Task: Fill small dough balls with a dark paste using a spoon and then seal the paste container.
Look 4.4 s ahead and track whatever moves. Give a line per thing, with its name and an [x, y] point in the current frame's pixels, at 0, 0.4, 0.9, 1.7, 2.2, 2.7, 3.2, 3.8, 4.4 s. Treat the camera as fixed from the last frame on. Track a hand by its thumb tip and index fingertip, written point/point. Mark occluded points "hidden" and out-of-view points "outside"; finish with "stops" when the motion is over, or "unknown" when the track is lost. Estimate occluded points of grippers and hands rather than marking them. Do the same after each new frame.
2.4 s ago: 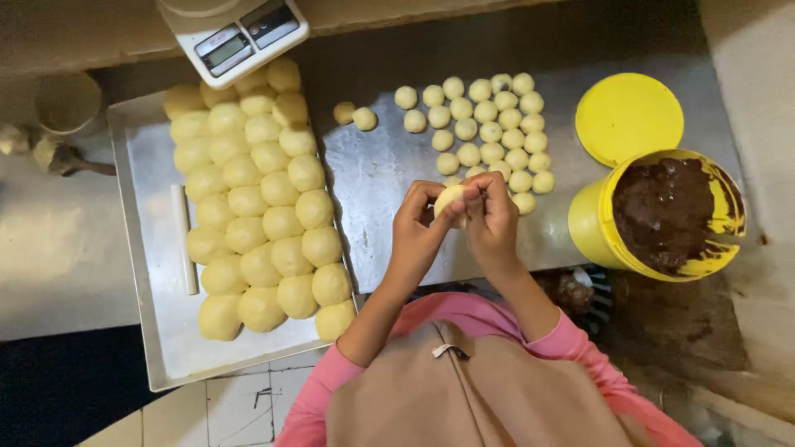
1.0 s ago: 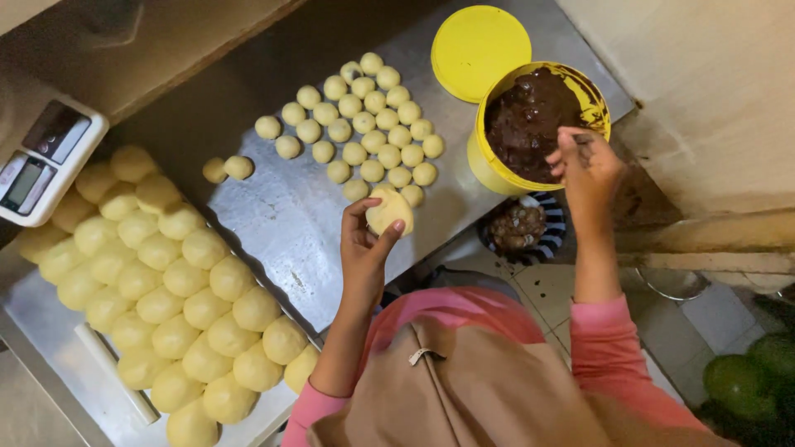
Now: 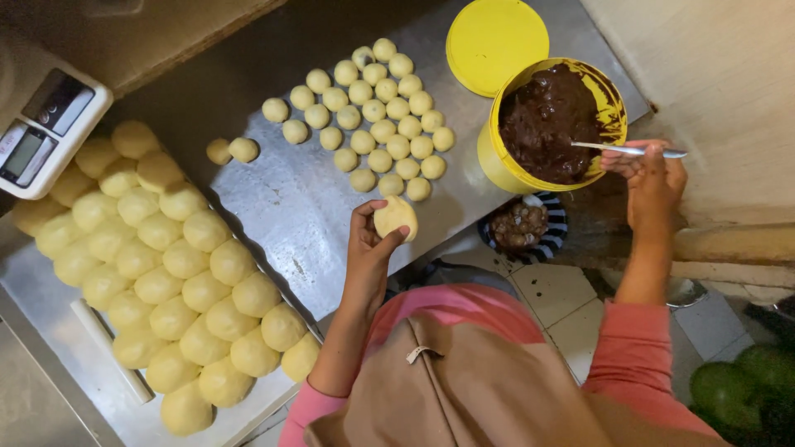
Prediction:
small dough ball: [395, 219] [400, 220] [388, 216] [418, 193] [404, 192] [403, 198] [405, 198] [432, 214] [417, 225]
metal spoon: [617, 149] [593, 148] [587, 151] [527, 166] [474, 176] [511, 161] [590, 151] [577, 144] [577, 144]
left hand: [404, 234]/[386, 203] [406, 235]/[390, 203] [395, 229]/[380, 201] [435, 222]/[410, 173] [422, 218]/[388, 172] [420, 232]/[388, 178] [421, 241]/[391, 171] [441, 251]/[404, 171] [421, 235]/[409, 214]
right hand: [654, 147]/[632, 146] [635, 143]/[613, 144] [619, 145]/[603, 146] [585, 151]/[564, 159] [525, 159]/[511, 165] [563, 150]/[549, 150] [599, 150]/[591, 145] [443, 277]/[445, 180] [430, 233]/[429, 215]

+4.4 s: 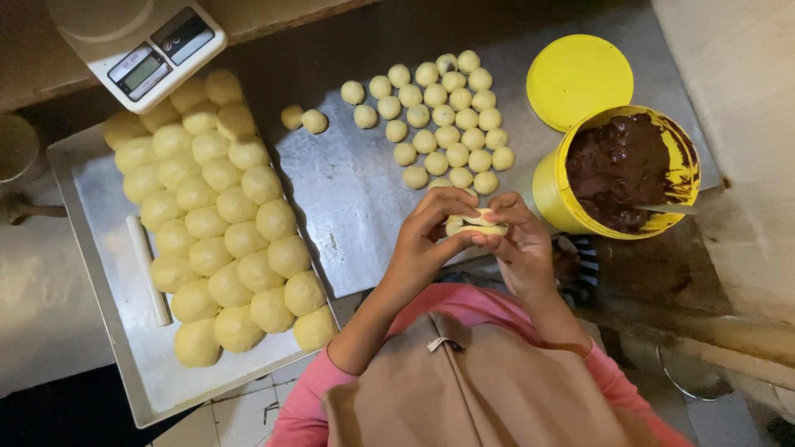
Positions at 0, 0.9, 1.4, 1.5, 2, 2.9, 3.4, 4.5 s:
small dough ball: [477, 225] [396, 234] [347, 240] [334, 252] [300, 276] [306, 267] [310, 262] [328, 245]
left hand: [481, 234]/[475, 211] [394, 255]/[385, 250] [332, 286]/[316, 253] [318, 290]/[313, 264] [301, 290]/[289, 264] [289, 290]/[278, 283] [288, 308]/[281, 282] [270, 281]/[275, 267]
right hand: [486, 237]/[489, 220] [421, 211]/[406, 205] [380, 232]/[369, 204] [361, 242]/[350, 215] [346, 296]/[307, 241] [361, 249]/[325, 203] [351, 266]/[351, 224] [369, 261]/[384, 222]

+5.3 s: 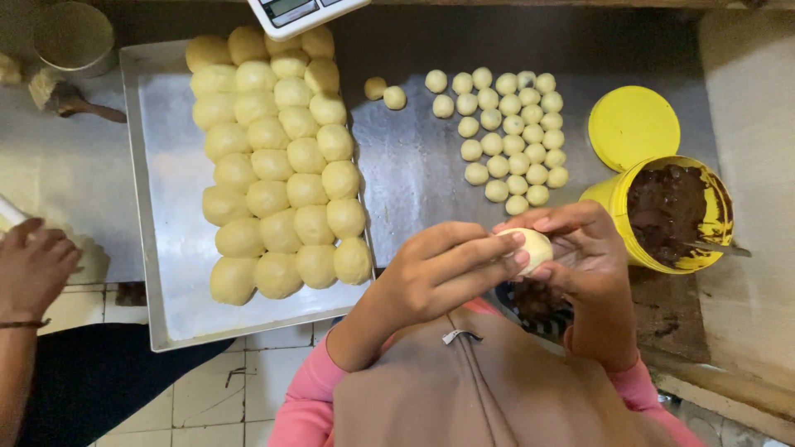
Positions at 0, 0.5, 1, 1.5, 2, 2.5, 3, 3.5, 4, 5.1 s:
small dough ball: [527, 250] [519, 234] [515, 238] [518, 232] [508, 225] [511, 215] [498, 216] [436, 241] [446, 239] [447, 170]
left hand: [512, 264]/[517, 263] [520, 269]/[544, 251] [503, 256]/[517, 255] [514, 257]/[518, 238] [507, 239]/[487, 200] [508, 237]/[513, 224] [498, 235]/[492, 239] [382, 168]/[440, 135] [376, 185]/[432, 148] [365, 191]/[377, 183]
right hand: [537, 271]/[550, 226] [550, 240]/[538, 218] [558, 221]/[507, 219] [537, 235]/[507, 197] [530, 219]/[498, 206] [536, 200]/[492, 198] [503, 208]/[480, 205] [414, 286]/[410, 224] [423, 247]/[426, 218] [459, 154]/[445, 154]

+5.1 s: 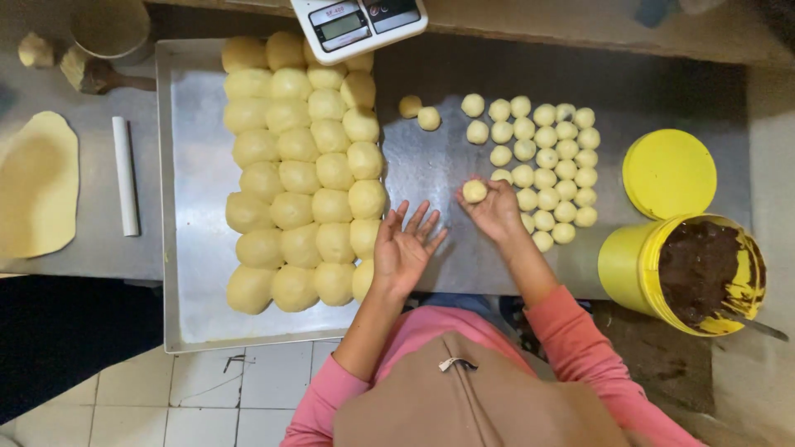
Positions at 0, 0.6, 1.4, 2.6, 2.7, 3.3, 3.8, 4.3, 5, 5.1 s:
small dough ball: [475, 191] [486, 186] [501, 179] stops
small dough ball: [429, 118] [429, 118] [438, 192] [533, 289] [554, 294] [567, 305] [588, 317] [579, 304] [576, 297] [576, 295]
metal spoon: [753, 325] [753, 325] [753, 325] [753, 325] [753, 325] [753, 325] outside [752, 360] [715, 349] [706, 348]
left hand: [390, 209]/[404, 201] [379, 223]/[387, 213] [410, 215]/[408, 204] [511, 267]/[513, 273] [533, 283]/[529, 276] [555, 295]/[534, 276] [572, 304]/[552, 292] [565, 291]/[551, 281] [558, 288]/[548, 276] [559, 288]/[545, 272]
right hand: [490, 180]/[476, 177] [442, 147]/[448, 125] [451, 191]/[441, 179] [525, 274]/[523, 273] [544, 277]/[542, 277] [712, 348]/[753, 365] [783, 368]/[753, 355] [767, 369]/[730, 355] [728, 360]/[710, 349] [721, 361]/[705, 351]

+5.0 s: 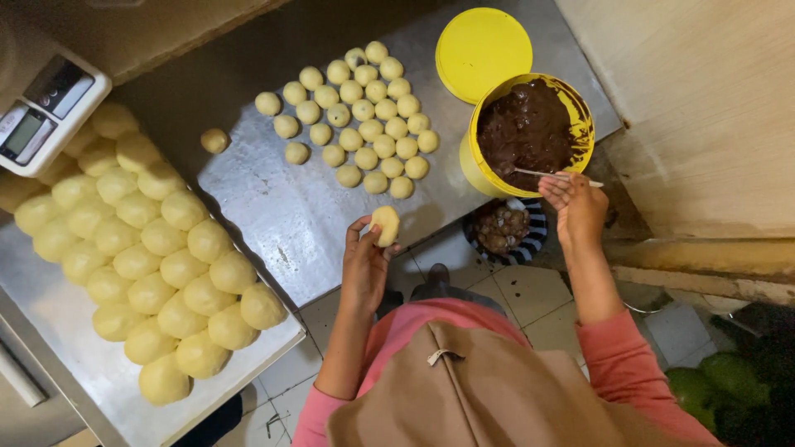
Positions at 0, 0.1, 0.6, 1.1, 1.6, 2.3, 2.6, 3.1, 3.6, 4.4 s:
small dough ball: [384, 226] [381, 225] [383, 222] [356, 233] [346, 249] [330, 245] [337, 243] [345, 265] [337, 263] [311, 260]
metal spoon: [553, 176] [554, 177] [523, 166] [413, 210] [407, 223] [550, 134] [593, 138] [528, 187] stops
left hand: [376, 224]/[369, 216] [376, 224]/[361, 217] [390, 235]/[377, 209] [378, 255]/[345, 205] [358, 284]/[333, 223] [352, 290]/[312, 220] [358, 276]/[297, 210] [352, 282]/[338, 255] [321, 286]/[314, 281] [317, 300]/[282, 282]
right hand: [577, 175]/[562, 174] [579, 177]/[565, 176] [561, 171]/[546, 165] [461, 188]/[444, 193] [450, 193]/[440, 200] [617, 112]/[603, 106] [589, 136]/[584, 140] [390, 295]/[369, 213] [348, 248]/[354, 239] [330, 242]/[319, 218]

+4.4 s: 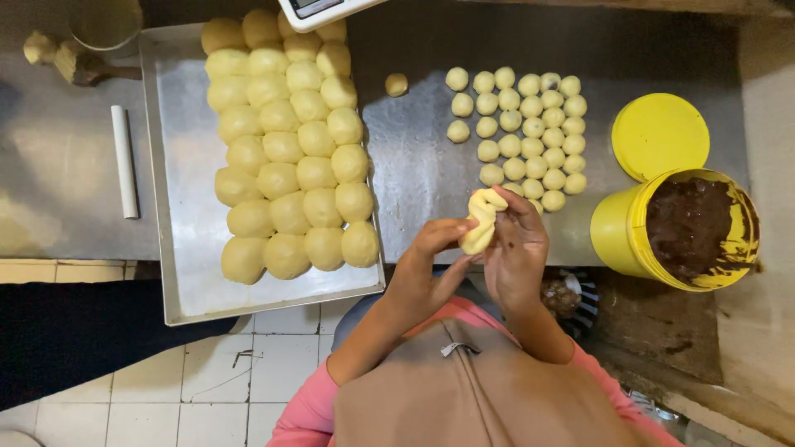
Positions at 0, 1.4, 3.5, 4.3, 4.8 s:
small dough ball: [482, 220] outside outside [293, 289] [312, 238]
left hand: [475, 255]/[467, 221] outside outside [297, 304]/[287, 307] [319, 249]/[309, 246]
right hand: [497, 216]/[498, 192] outside outside [283, 267]/[269, 283] [321, 220]/[304, 235]

